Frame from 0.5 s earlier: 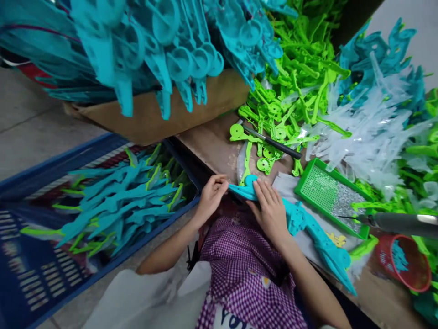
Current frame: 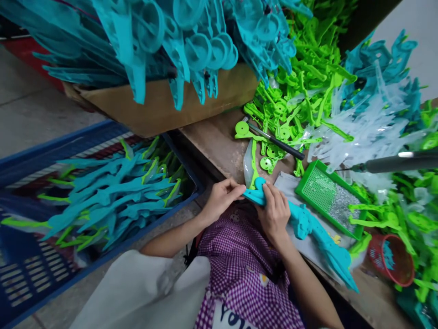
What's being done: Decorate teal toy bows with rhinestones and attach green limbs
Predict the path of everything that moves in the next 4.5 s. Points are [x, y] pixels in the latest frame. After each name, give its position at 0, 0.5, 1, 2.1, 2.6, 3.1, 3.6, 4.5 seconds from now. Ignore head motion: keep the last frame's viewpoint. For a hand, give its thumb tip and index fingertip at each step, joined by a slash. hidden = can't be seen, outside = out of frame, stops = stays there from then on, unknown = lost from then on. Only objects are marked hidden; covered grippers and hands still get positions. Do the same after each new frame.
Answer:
teal toy bow with green limbs: [300, 219] [298, 233] [327, 248] [358, 310] [366, 315] [322, 238] [319, 228] [316, 223]
left hand: [247, 188]/[241, 193] [279, 205]/[292, 193] [304, 223]/[300, 206] [339, 321]/[332, 274] [347, 316]/[331, 260] [253, 200]/[258, 196] [249, 181]/[254, 192] [268, 187]/[262, 186]
right hand: [258, 201]/[263, 184] [291, 231]/[315, 226] [305, 240]/[339, 233] [345, 298]/[368, 283] [332, 296]/[371, 286] [264, 216]/[277, 204] [262, 207]/[269, 194] [358, 218]/[358, 203]

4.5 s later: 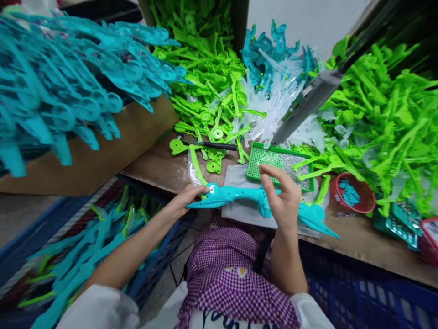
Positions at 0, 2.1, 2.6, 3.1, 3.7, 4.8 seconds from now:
small thin screwdriver: [344, 215] hidden [224, 214] [231, 199] [236, 215] [204, 214]
left hand: [210, 188]/[209, 189] [216, 171]/[217, 173] [216, 169]/[217, 174] unknown

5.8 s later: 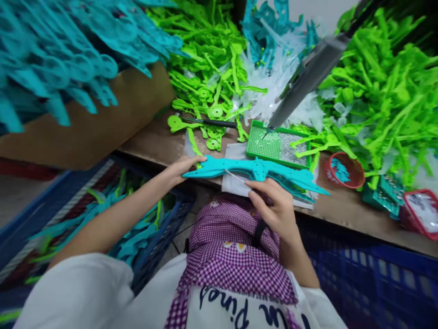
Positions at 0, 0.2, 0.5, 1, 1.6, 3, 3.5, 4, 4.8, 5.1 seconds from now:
gray electric screwdriver: [308, 80] [308, 80] [308, 80] [308, 80] [308, 80] [321, 87] [315, 90] [314, 92] [297, 117] [286, 124]
small thin screwdriver: [245, 183] [305, 187] [358, 191] [341, 192] hidden [333, 178] stops
right hand: [250, 197]/[243, 187] [307, 171]/[311, 156] [355, 190]/[355, 184] [334, 198]/[338, 190] [292, 183]/[290, 172] [300, 94]/[292, 101] [304, 98]/[293, 105] [302, 98]/[292, 106] [283, 133]/[269, 135] [268, 140]/[262, 142]

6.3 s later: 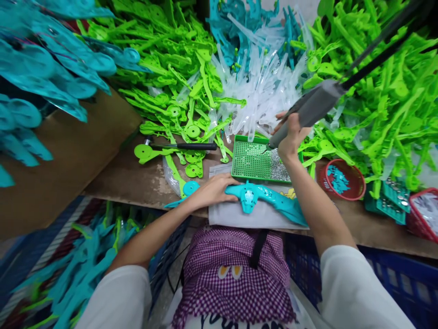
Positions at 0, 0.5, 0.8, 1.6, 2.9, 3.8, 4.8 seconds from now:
gray electric screwdriver: [307, 111] [310, 197] [304, 204] [299, 114] [330, 175] [307, 114] [351, 172]
right hand: [296, 112]/[280, 118] [290, 213]/[265, 193] [276, 220]/[260, 207] [288, 117]/[276, 123] [306, 181]/[285, 173] [291, 114]/[280, 120] [336, 178]/[300, 166]

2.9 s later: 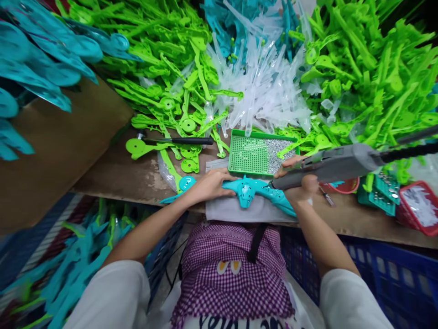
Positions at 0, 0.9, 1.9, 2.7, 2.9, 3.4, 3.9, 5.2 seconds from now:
gray electric screwdriver: [328, 167] [306, 106] [350, 163] [322, 172] [350, 156] [297, 105] [292, 107] [341, 193]
right hand: [304, 173]/[283, 166] [290, 106]/[278, 113] [334, 169]/[298, 159] [296, 186]/[281, 178] [333, 165]/[300, 156] [283, 108]/[271, 112] [278, 110]/[266, 117] [315, 202]/[298, 191]

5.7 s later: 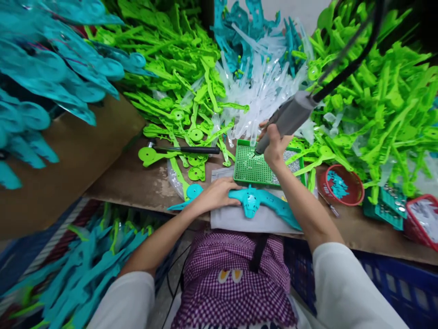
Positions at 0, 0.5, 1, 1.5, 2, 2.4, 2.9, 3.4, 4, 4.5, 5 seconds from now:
teal toy bow with green limbs: [250, 201] [250, 199] [249, 201] [244, 202] [244, 203] [249, 201] [249, 201] [250, 201] [246, 204] [240, 206] [243, 207]
gray electric screwdriver: [286, 121] [277, 120] [307, 141] [261, 170] [246, 177] [282, 116] [279, 122] [306, 122] [236, 173] [237, 176] [249, 179]
left hand: [241, 203]/[244, 189] [241, 203]/[246, 188] [237, 201]/[239, 183] [207, 209]/[209, 190] [206, 209]/[209, 190] [212, 207]/[211, 192] [212, 207]/[212, 190] [212, 207]/[212, 191] [211, 209]/[213, 192] [204, 203]/[199, 179] [191, 195]/[187, 191]
right hand: [271, 123]/[262, 126] [263, 122]/[256, 128] [294, 148]/[272, 144] [238, 184]/[228, 174] [217, 194]/[220, 185] [272, 122]/[263, 128] [268, 124]/[260, 129] [287, 130]/[267, 131] [217, 186]/[204, 178] [220, 190]/[212, 182] [237, 192]/[219, 174]

